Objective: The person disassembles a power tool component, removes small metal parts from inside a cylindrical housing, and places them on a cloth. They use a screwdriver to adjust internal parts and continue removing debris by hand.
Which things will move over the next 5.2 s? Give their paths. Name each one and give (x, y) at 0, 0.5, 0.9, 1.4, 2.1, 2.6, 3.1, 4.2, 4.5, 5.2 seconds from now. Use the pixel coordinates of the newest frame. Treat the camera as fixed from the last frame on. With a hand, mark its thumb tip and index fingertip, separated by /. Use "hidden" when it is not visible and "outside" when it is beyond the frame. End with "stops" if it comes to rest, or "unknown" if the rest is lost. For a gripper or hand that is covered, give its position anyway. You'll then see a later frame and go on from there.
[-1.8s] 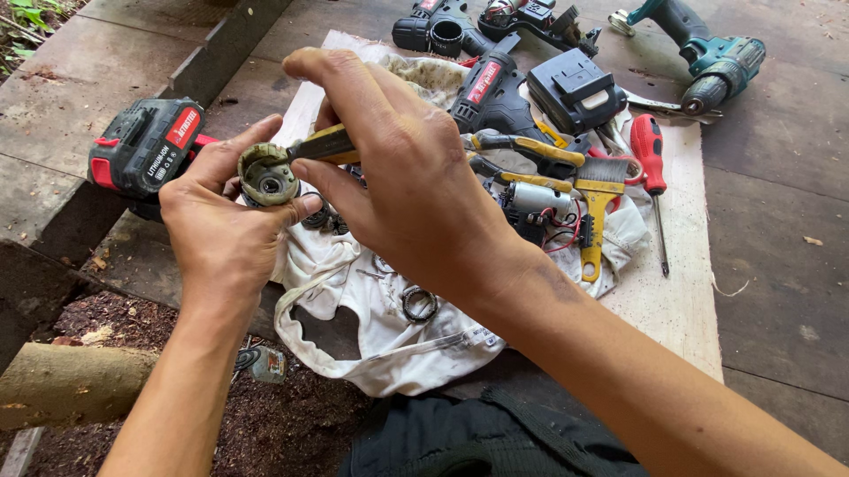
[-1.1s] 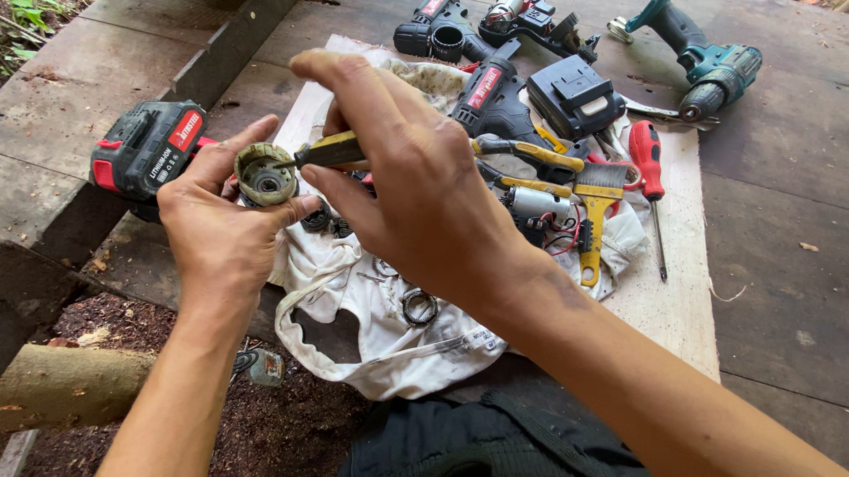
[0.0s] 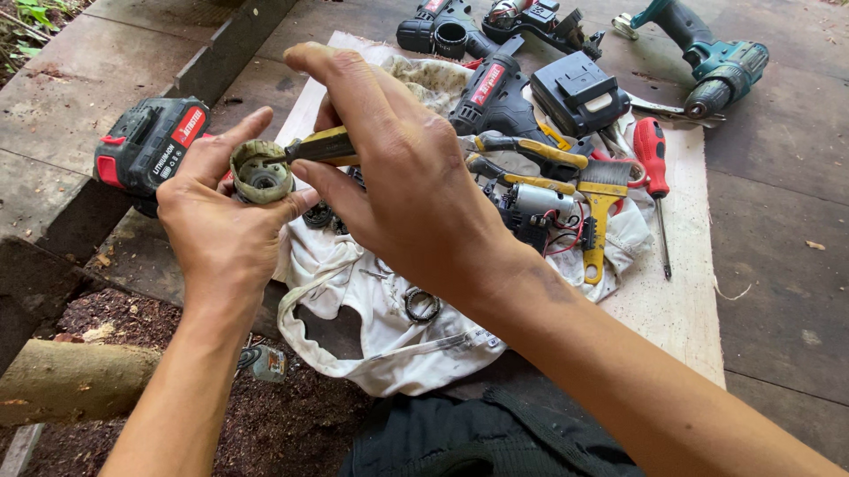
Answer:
yellow and black screwdriver: (320, 147) (308, 150) (325, 140) (326, 161) (334, 159) (330, 164) (327, 165) (326, 157) (331, 164) (333, 159)
right hand: (302, 166)/(303, 66) (291, 167)/(290, 71) (308, 168)/(309, 42) (318, 184)/(301, 45) (316, 183)/(312, 48) (317, 193)/(295, 54) (313, 190)/(295, 80) (309, 184)/(301, 69) (312, 190)/(304, 75) (318, 184)/(309, 72)

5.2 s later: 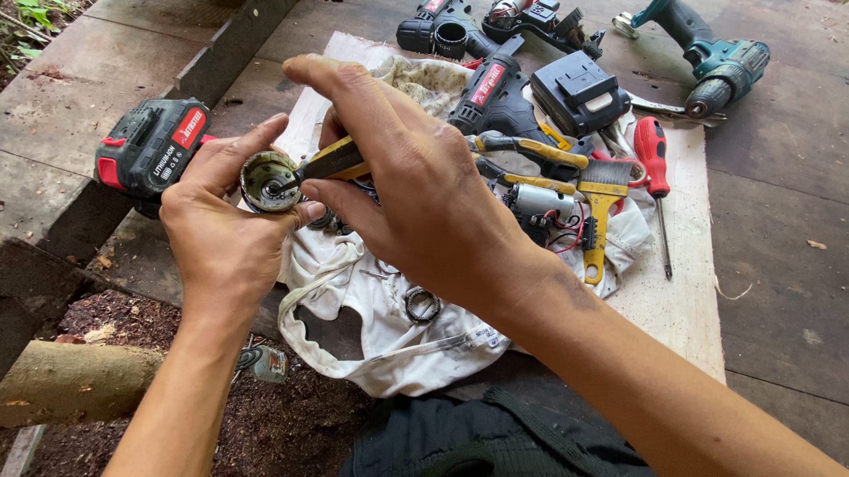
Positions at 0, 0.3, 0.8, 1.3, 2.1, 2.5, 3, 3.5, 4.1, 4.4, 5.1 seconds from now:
cylindrical drill gearbox housing with chuck: (271, 183) (273, 184) (271, 183) (267, 179) (257, 175) (235, 172) (235, 171) (237, 172) (230, 174) (229, 173) (247, 152)
yellow and black screwdriver: (332, 162) (335, 165) (335, 162) (322, 159) (318, 153) (415, 190) (355, 257) (368, 253) stops
round planetary gear carrier: (315, 215) (315, 215) (315, 215) (315, 215) (315, 215) (315, 215) (315, 215) (310, 205) (308, 211) (312, 204) (289, 102)
left hand: (328, 212)/(285, 115) (331, 216)/(289, 117) (329, 214)/(284, 115) (330, 196)/(284, 111) (320, 198)/(268, 109) (299, 192)/(240, 103) (298, 195)/(242, 109) (302, 196)/(246, 109) (298, 196)/(236, 111) (298, 195)/(235, 110) (319, 179)/(252, 90)
right hand: (316, 187)/(306, 75) (320, 188)/(307, 77) (315, 184)/(311, 71) (297, 184)/(298, 74) (302, 171)/(307, 60) (379, 200)/(395, 157) (363, 248)/(371, 216) (327, 230)/(319, 187) (328, 230)/(319, 191) (313, 230)/(334, 190) (291, 130)/(310, 82)

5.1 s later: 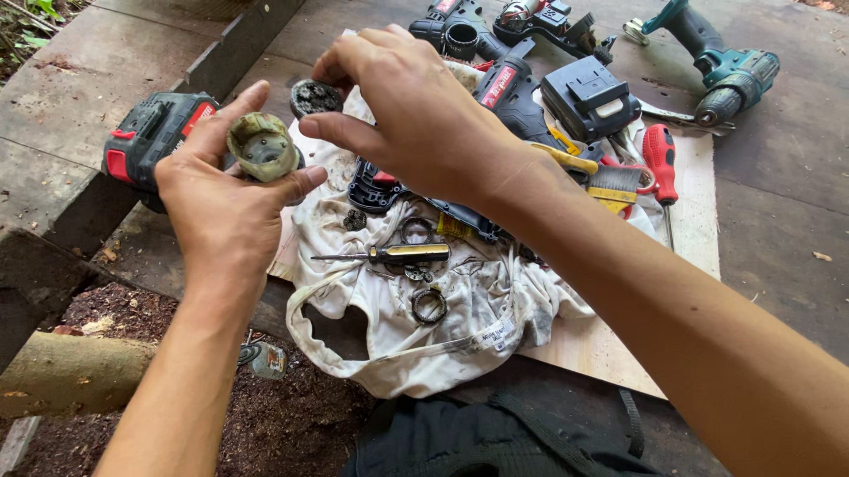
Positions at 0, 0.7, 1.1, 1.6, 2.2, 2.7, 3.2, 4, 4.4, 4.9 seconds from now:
cylindrical drill gearbox housing with chuck: (263, 147) (303, 145) (305, 143) (304, 144) (308, 146) (318, 157) (320, 163) (303, 146) stops
round planetary gear carrier: (316, 99) (310, 119) (308, 118) (303, 125) (305, 142) hidden hidden (291, 128) (290, 128) (298, 134)
left hand: (334, 176)/(270, 85) (346, 156)/(306, 81) (348, 150)/(311, 79) (345, 158)/(308, 80) (366, 173)/(306, 86) (370, 183)/(334, 117) (372, 187)/(341, 137) (359, 164)/(325, 98) (366, 170)/(323, 91) (363, 180)/(321, 105)
right hand: (309, 127)/(329, 79) (304, 155)/(330, 94) (297, 152)/(320, 90) (296, 157)/(317, 95) (324, 95)/(305, 66) (346, 118)/(304, 122) (345, 150)/(302, 141) (310, 128)/(317, 104) (318, 134)/(320, 108) (315, 119)/(314, 97)

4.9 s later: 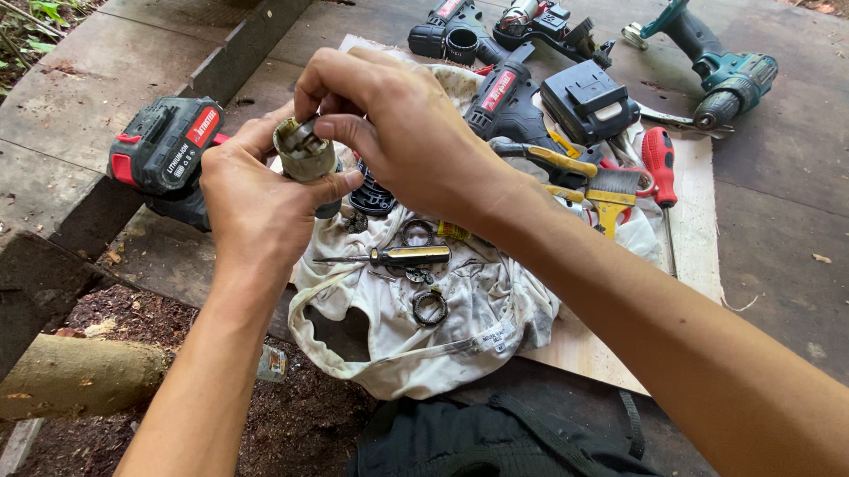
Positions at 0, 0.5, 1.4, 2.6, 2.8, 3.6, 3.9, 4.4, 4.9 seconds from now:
cylindrical drill gearbox housing with chuck: (306, 152) (305, 153) (291, 152) (313, 186) (313, 189) (308, 188) (320, 191) (320, 178) (288, 165)
round planetary gear carrier: (301, 136) (298, 135) (289, 150) hidden hidden hidden hidden (323, 176) (289, 163)
left hand: (363, 182)/(323, 109) (362, 177)/(325, 108) (347, 187)/(298, 95) (346, 216)/(340, 150) (352, 223)/(343, 156) (347, 213)/(345, 148) (351, 222)/(349, 167) (352, 219)/(337, 122) (340, 189)/(294, 105)
right hand: (317, 123)/(316, 101) (313, 126)/(310, 100) (379, 126)/(381, 117) (346, 177)/(340, 172) (350, 183)/(351, 177) (342, 174)/(321, 169) (346, 166)/(331, 150) (353, 153)/(362, 146) (379, 146)/(371, 147)

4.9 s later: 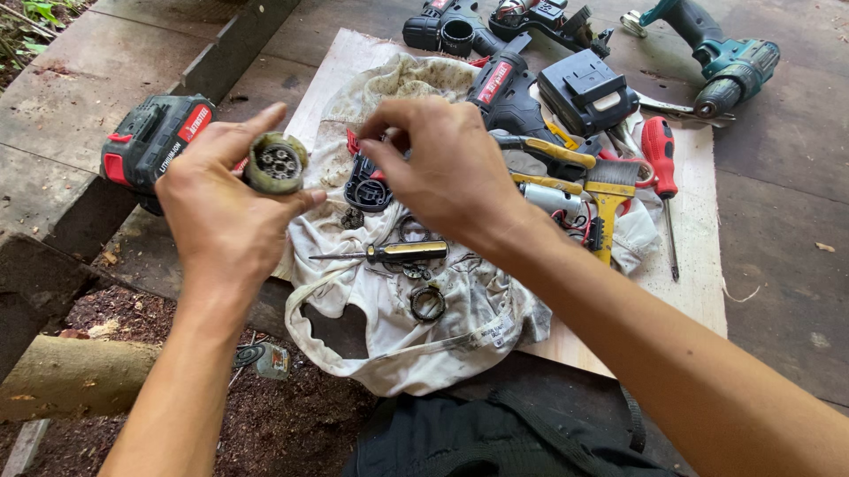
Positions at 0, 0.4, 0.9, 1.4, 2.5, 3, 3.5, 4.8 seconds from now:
cylindrical drill gearbox housing with chuck: (276, 164) (259, 165) (247, 167) (264, 169) (281, 171) (291, 170) (304, 180) (281, 164)
yellow and black screwdriver: (389, 252) (374, 256) (351, 184) (332, 173) (319, 151) (341, 129) (339, 137) (393, 242)
round planetary gear carrier: (277, 163) (259, 162) (247, 164) (266, 168) (281, 169) (290, 167) (304, 177) (281, 166)
left hand: (330, 188)/(280, 103) (313, 193)/(259, 101) (304, 195)/(249, 104) (310, 189)/(268, 105) (339, 196)/(290, 103) (349, 206)/(306, 106) (347, 220)/(316, 121) (336, 198)/(287, 102)
right hand: (368, 143)/(361, 145) (388, 250)/(399, 237) (360, 201)/(382, 184) (337, 183)/(343, 169) (320, 158)/(341, 145) (351, 137)/(325, 112) (334, 166)/(295, 139) (383, 190)/(390, 177)

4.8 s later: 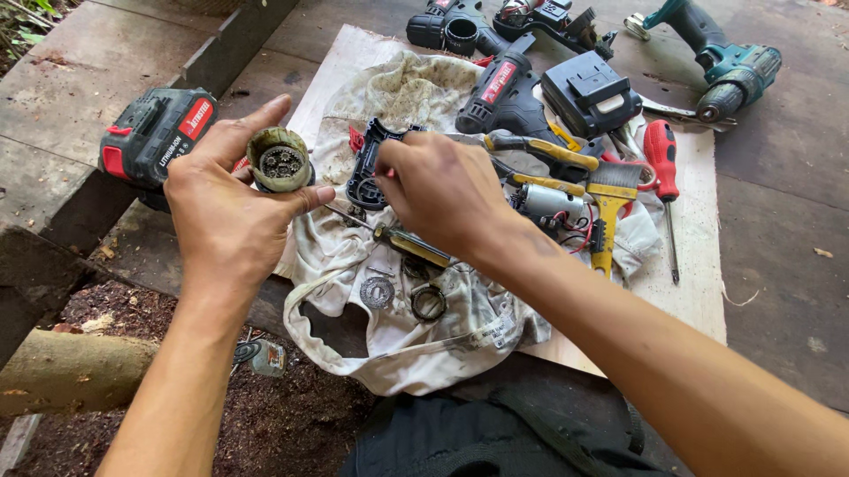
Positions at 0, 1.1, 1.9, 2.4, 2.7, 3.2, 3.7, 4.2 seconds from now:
cylindrical drill gearbox housing with chuck: (280, 162) (282, 167) (274, 148) (277, 134) (291, 136) (253, 132) (228, 142) (236, 159)
round planetary gear carrier: (280, 163) (283, 166) (273, 144) (277, 130) (291, 133) hidden hidden hidden
left hand: (336, 196)/(287, 99) (338, 190)/(288, 105) (331, 178)/(272, 93) (333, 154)/(273, 91) (351, 156)/(292, 98) (296, 146)/(256, 96) (259, 153)/(229, 101) (265, 182)/(231, 131)
right hand: (382, 188)/(389, 176) (290, 140)/(295, 124) (339, 109)/(302, 101) (354, 131)/(346, 119) (357, 144)/(353, 136) (365, 152)/(353, 150) (359, 166)/(352, 163) (362, 174)/(353, 167)

